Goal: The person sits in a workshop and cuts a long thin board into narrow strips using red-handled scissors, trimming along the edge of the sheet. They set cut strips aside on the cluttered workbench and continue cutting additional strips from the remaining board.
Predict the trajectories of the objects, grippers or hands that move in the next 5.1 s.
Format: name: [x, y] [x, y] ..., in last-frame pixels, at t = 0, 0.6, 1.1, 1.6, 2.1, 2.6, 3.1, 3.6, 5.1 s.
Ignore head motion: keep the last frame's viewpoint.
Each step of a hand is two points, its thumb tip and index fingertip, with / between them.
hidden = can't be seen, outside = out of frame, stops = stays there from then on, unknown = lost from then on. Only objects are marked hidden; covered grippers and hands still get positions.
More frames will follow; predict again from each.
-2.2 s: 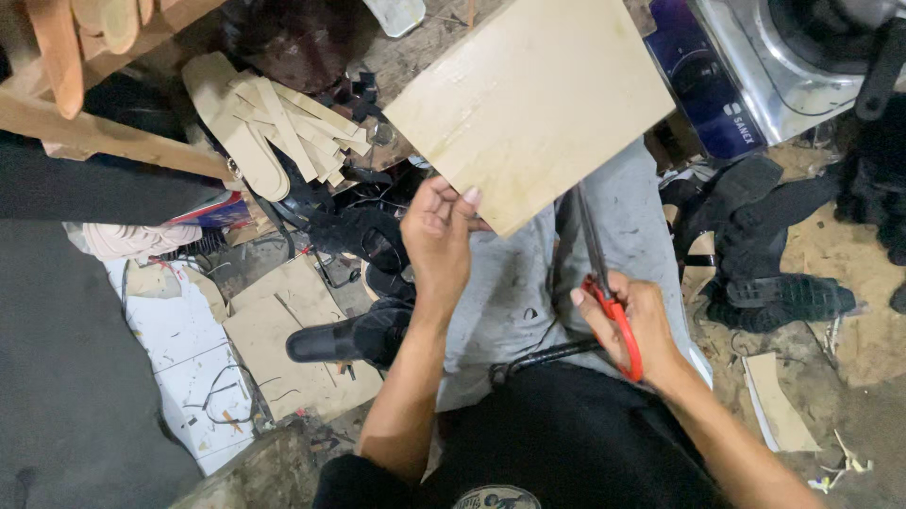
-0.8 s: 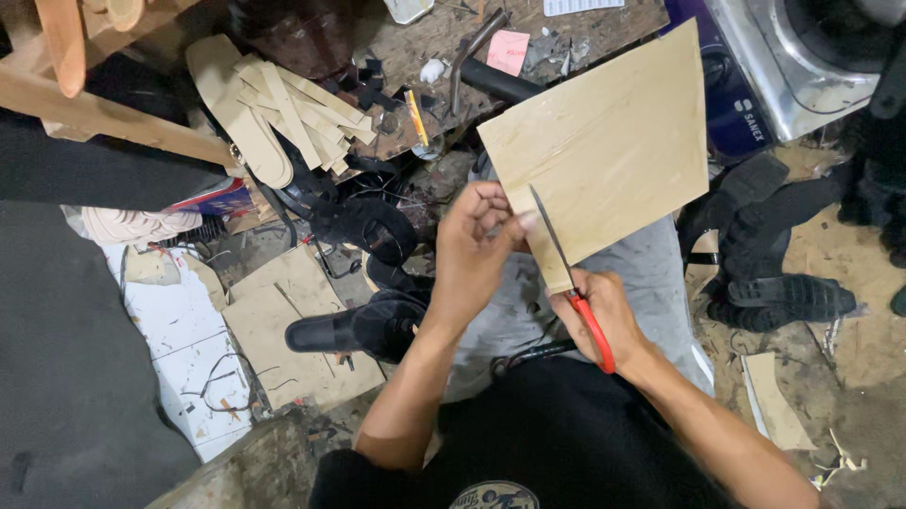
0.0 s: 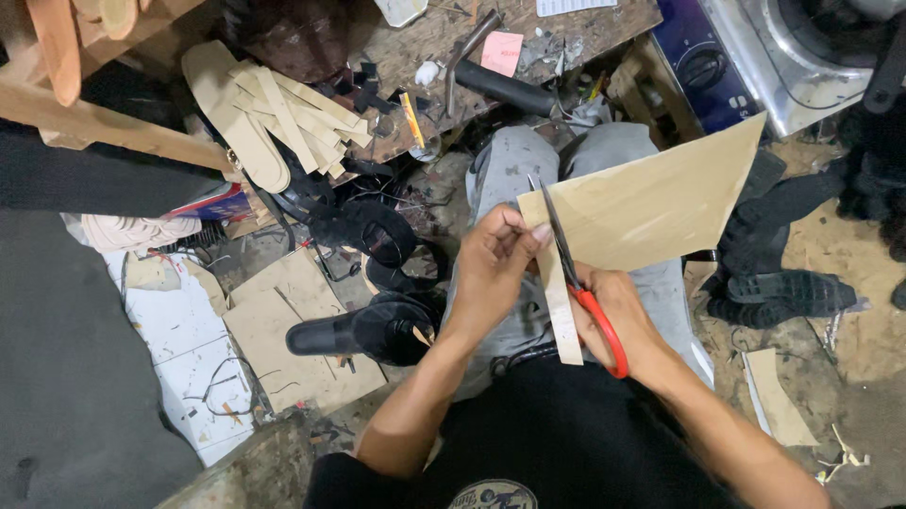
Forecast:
red-handled scissors: [576, 286] [589, 272] [640, 236] [600, 289] [564, 299] [571, 288] [565, 288] [581, 296] [636, 249]
thin beige board: [648, 202] [613, 203] [613, 203] [537, 106] [606, 125] [626, 147] [581, 156] [606, 189] [613, 195]
narrow beige strip: [553, 280] [354, 176] hidden hidden hidden hidden hidden hidden hidden
left hand: [538, 227]/[532, 231] [308, 141]/[327, 149] [532, 243]/[518, 212] [476, 185]/[466, 178] [501, 198]/[495, 191] [524, 215]/[518, 211] [502, 201]/[494, 199] [526, 221]/[522, 221] [560, 231]/[555, 213]
right hand: [572, 292]/[571, 300] [566, 274]/[577, 301] [610, 236]/[614, 260] [575, 293]/[594, 309] [535, 298]/[541, 278] [547, 294]/[558, 299] [545, 293]/[561, 296] [558, 299]/[565, 300] [607, 248]/[616, 274]

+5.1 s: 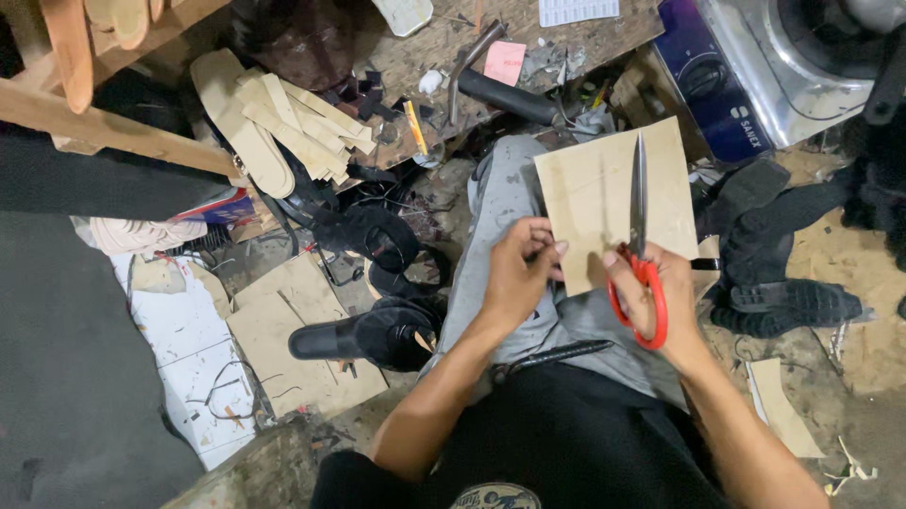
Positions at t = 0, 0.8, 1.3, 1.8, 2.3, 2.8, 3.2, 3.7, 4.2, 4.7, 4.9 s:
red-handled scissors: [637, 259] [572, 309] [581, 300] [587, 299] [590, 289] [616, 263] [650, 240] [628, 282] [574, 308] [578, 297] [580, 296]
thin beige board: [614, 205] [588, 143] [625, 171] [640, 200] [654, 214] [626, 217] [626, 217] [564, 157] [577, 144] [603, 175] [595, 177]
narrow beige strip: hidden hidden hidden hidden [564, 283] [472, 232] hidden hidden hidden hidden hidden
left hand: [561, 239]/[557, 222] [501, 213]/[499, 207] [537, 239]/[535, 235] [541, 237]/[531, 234] [554, 233]/[557, 236] [450, 189]/[470, 186] [467, 215]/[471, 192] [512, 202]/[506, 190] [501, 204]/[498, 196] [526, 224]/[522, 218] [527, 226]/[526, 220]
right hand: [608, 257]/[617, 284] [544, 305]/[562, 316] [558, 304]/[571, 313] [575, 307]/[582, 309] [578, 296]/[581, 290] [593, 263]/[597, 288] [623, 238]/[626, 263] [602, 282]/[615, 303] [545, 306]/[553, 294] [555, 304]/[569, 316] [558, 300]/[572, 309]

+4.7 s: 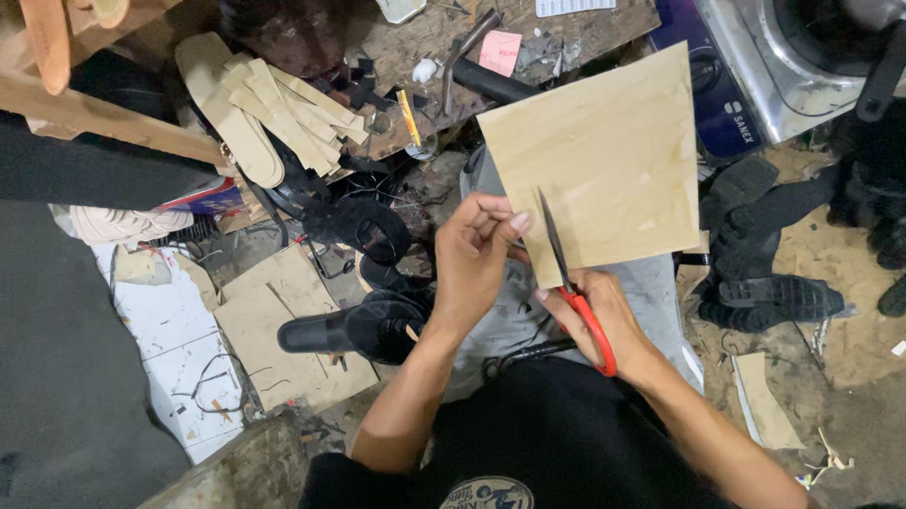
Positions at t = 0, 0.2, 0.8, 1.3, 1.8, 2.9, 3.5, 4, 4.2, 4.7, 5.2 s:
red-handled scissors: [571, 290] [572, 290] [582, 295] [586, 293] [606, 269] [565, 301] [567, 299] [572, 296] [576, 288] [592, 292] [596, 270]
thin beige board: [597, 167] [589, 169] [601, 192] [628, 216] [614, 216] [524, 114] [556, 146] [566, 183] [574, 191] [618, 212] [610, 220]
narrow beige strip: hidden hidden hidden [565, 283] [373, 169] hidden hidden hidden hidden hidden hidden
left hand: [519, 216]/[516, 210] [521, 218]/[519, 212] [546, 236]/[536, 237] [552, 235]/[543, 238] [334, 151]/[344, 133] [480, 181]/[470, 175] [515, 208]/[507, 203] [514, 213]/[509, 203] [523, 215]/[517, 213] [548, 220]/[547, 222] [487, 201]/[496, 198]
right hand: [547, 296]/[561, 309] [550, 293]/[564, 302] [563, 301]/[567, 301] [569, 300]/[573, 295] [584, 267]/[593, 288] [540, 309]/[556, 300] [544, 295]/[563, 310] [547, 298]/[559, 308] [563, 306]/[577, 315] [575, 299]/[584, 292] [576, 270]/[587, 291]

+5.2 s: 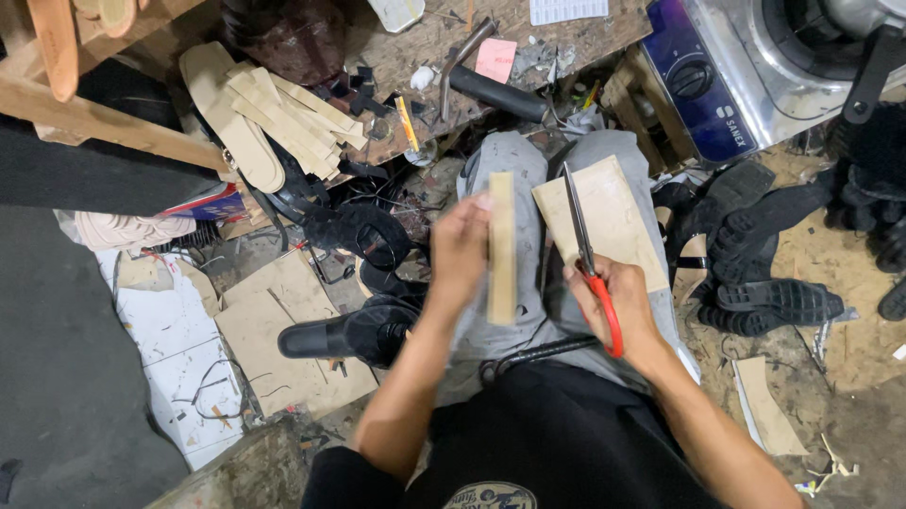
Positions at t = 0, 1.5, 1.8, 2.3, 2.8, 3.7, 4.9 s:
red-handled scissors: [592, 273] [569, 300] [568, 301] [574, 294] [592, 292] [615, 258] [581, 297]
thin beige board: [604, 223] [552, 146] [546, 151] [567, 180] [600, 204] [606, 214] [480, 120]
left hand: [483, 205]/[492, 202] [514, 199]/[506, 194] [509, 200]/[501, 196] [536, 228]/[530, 218] [559, 241]/[550, 243] [460, 191]/[472, 187] [459, 173]/[459, 162]
right hand: [571, 273]/[582, 293] [538, 298]/[547, 286] [539, 296]/[562, 316] [546, 292]/[559, 312] [575, 295]/[573, 290] [592, 262]/[599, 285] [558, 301]/[569, 297]

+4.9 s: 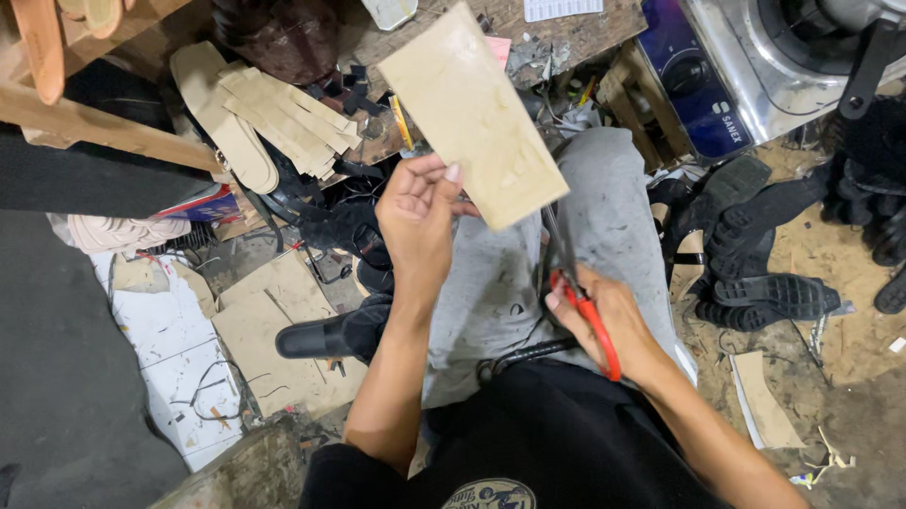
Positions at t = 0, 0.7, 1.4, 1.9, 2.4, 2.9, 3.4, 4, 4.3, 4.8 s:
red-handled scissors: [578, 294] [571, 296] [581, 289] [611, 290] [606, 273] [616, 266] [620, 273] [579, 291] [575, 292] [586, 291]
thin beige board: [474, 117] [545, 163] [558, 199] [614, 222] [604, 209] [604, 209] [595, 191] [534, 149] [530, 156] [556, 193]
narrow beige strip: hidden hidden hidden [585, 274] [528, 249] [314, 146] stops
left hand: [454, 171]/[453, 161] [515, 210]/[515, 200] [531, 217]/[521, 216] [567, 228]/[566, 227] [516, 214]/[524, 202] [466, 218]/[486, 181] [587, 240]/[586, 233] [524, 206]/[524, 197] [520, 209]/[520, 202] [537, 234]/[529, 200]
right hand: [555, 298]/[565, 294] [547, 298]/[564, 314] [570, 299]/[574, 300] [591, 298]/[600, 291] [585, 274]/[595, 297] [592, 268]/[599, 289] [589, 276]/[595, 289] [554, 290]/[565, 289] [550, 289]/[572, 310] [560, 293]/[570, 306]

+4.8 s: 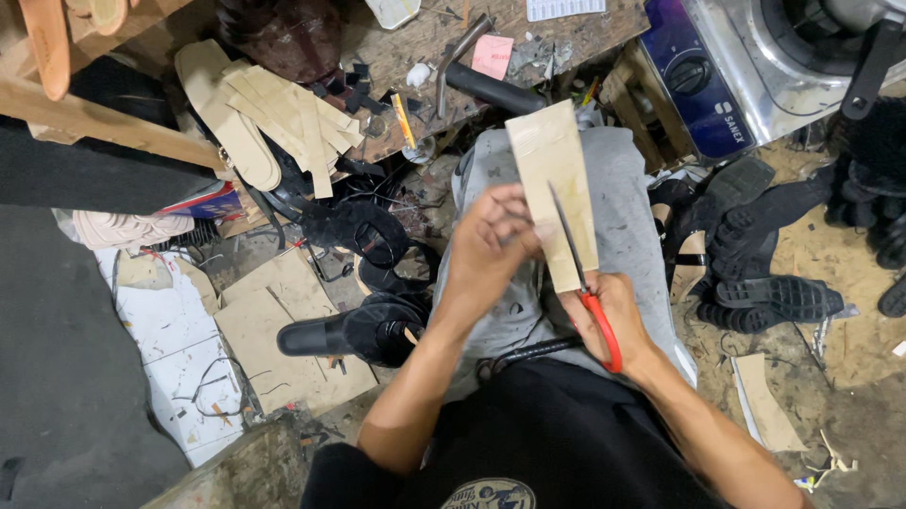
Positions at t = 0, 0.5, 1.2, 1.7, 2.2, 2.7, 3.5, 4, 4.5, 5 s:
red-handled scissors: [586, 290] [598, 291] [626, 278] [616, 257] [618, 254] [619, 250] [617, 266] [583, 283] [587, 279] [579, 290]
thin beige board: [556, 191] [567, 211] [628, 219] [601, 195] [601, 195] [601, 195] [525, 147] [524, 153] [548, 185] [536, 229]
narrow beige strip: hidden hidden [605, 271] [475, 209] hidden hidden hidden hidden hidden hidden
left hand: [538, 232]/[530, 199] [551, 233]/[544, 229] [599, 231]/[594, 228] [461, 171]/[468, 162] [339, 184]/[306, 179] [399, 163]/[353, 147] [530, 191]/[533, 180] [528, 204]/[530, 195] [548, 233]/[551, 224] [528, 221]/[527, 217]
right hand: [561, 292]/[570, 306] [579, 302]/[586, 291] [604, 285]/[596, 273] [591, 259]/[601, 283] [594, 256]/[604, 280] [595, 255]/[605, 278] [590, 271]/[597, 284] [557, 282]/[573, 291] [569, 279]/[556, 263] [560, 296]/[571, 289]

